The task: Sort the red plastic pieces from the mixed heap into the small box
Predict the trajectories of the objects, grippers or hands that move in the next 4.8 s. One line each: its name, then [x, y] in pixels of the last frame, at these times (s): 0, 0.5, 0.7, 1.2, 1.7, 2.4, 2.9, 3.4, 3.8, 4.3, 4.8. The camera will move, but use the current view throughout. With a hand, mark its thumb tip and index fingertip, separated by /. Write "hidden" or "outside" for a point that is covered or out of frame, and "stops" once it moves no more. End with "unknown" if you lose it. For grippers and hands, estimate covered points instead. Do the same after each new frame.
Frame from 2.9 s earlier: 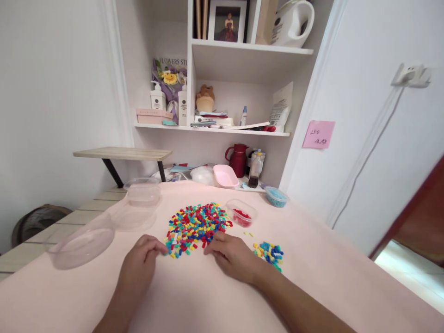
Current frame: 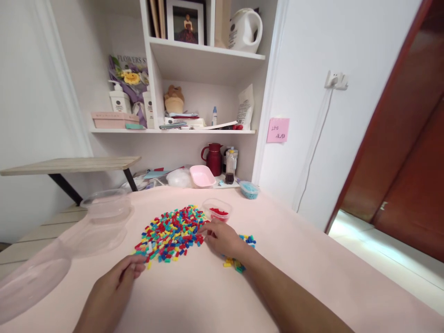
right hand: [208, 238]/[199, 234] [212, 243]/[205, 239] [208, 248]/[205, 240] [209, 246]/[207, 244] [228, 204]/[225, 200] [212, 221]/[206, 222] [208, 237]/[197, 238] [205, 238]/[200, 235] [206, 230]/[202, 230] [222, 208]/[218, 203] [201, 246]/[187, 237]

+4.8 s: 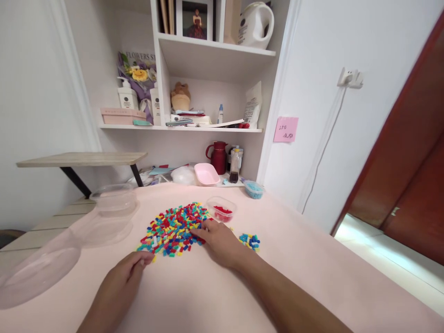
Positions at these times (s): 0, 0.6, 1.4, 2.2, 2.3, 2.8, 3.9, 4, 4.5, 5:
red plastic piece: hidden hidden hidden hidden hidden [206, 246] [206, 246] [206, 246] [207, 237] hidden
right hand: [205, 242]/[191, 233] [210, 241]/[195, 234] [212, 240]/[209, 239] [213, 240]/[207, 239] [212, 241]/[206, 239] [214, 240]/[207, 240] [215, 238]/[209, 239] [214, 241]/[208, 241] [212, 234]/[209, 235] [221, 212]/[215, 211]

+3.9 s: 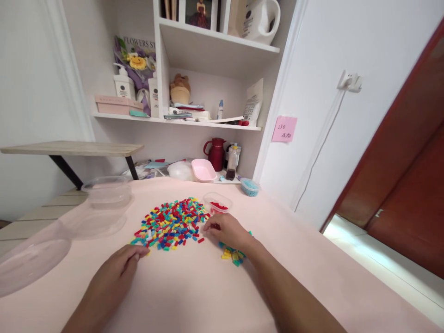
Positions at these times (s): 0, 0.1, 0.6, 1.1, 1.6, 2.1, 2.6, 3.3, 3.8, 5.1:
red plastic piece: [201, 240] [201, 240] [202, 231] hidden hidden hidden hidden hidden hidden hidden
left hand: [138, 254]/[148, 253] [138, 254]/[147, 253] [137, 255]/[147, 254] [138, 254]/[148, 254] [136, 255]/[147, 256] [128, 251]/[139, 248] [126, 247]/[132, 246] [140, 257]/[150, 255] stops
right hand: [210, 233]/[204, 234] [209, 236]/[203, 236] [207, 229]/[204, 230] [217, 207]/[211, 206] [185, 257]/[174, 258] [201, 219]/[194, 222] [213, 217]/[206, 217] [197, 223]/[188, 212] [199, 252]/[208, 256] [207, 230]/[197, 229]

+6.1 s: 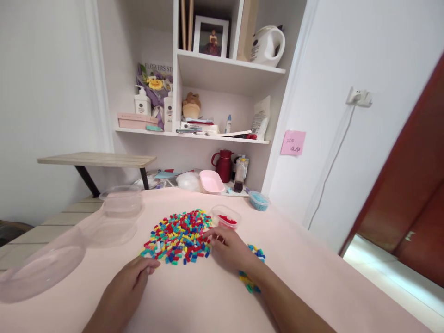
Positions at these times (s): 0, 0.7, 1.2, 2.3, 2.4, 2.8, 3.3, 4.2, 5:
red plastic piece: hidden hidden hidden [209, 241] [211, 242] [222, 222] hidden hidden hidden
few blue and green plastic pieces: hidden hidden hidden hidden hidden hidden hidden [208, 251] [220, 254]
right hand: [215, 243]/[204, 239] [219, 249]/[216, 247] [219, 244]/[213, 244] [218, 244]/[209, 244] [219, 245]/[210, 245] [224, 227]/[219, 224] [228, 218]/[222, 222] [214, 252]/[203, 254] [220, 241]/[210, 242]

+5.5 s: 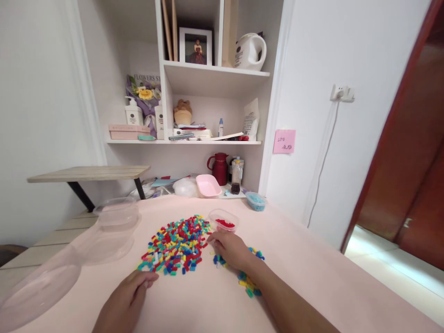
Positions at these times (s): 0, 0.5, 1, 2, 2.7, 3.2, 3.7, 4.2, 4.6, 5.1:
red plastic piece: [205, 245] [205, 244] [223, 214] hidden hidden hidden hidden hidden hidden hidden
red plastic piece: hidden hidden hidden [203, 253] [215, 228] hidden hidden hidden hidden hidden
red plastic piece: hidden hidden hidden hidden hidden hidden [207, 246] [208, 246] [219, 224] hidden
right hand: [217, 244]/[209, 244] [210, 246]/[206, 247] [229, 214]/[226, 216] [209, 260]/[201, 258] [213, 224]/[215, 231] [227, 213]/[222, 212] [212, 248]/[205, 246] [213, 251]/[209, 249] [219, 228]/[217, 228] [218, 226]/[213, 227]

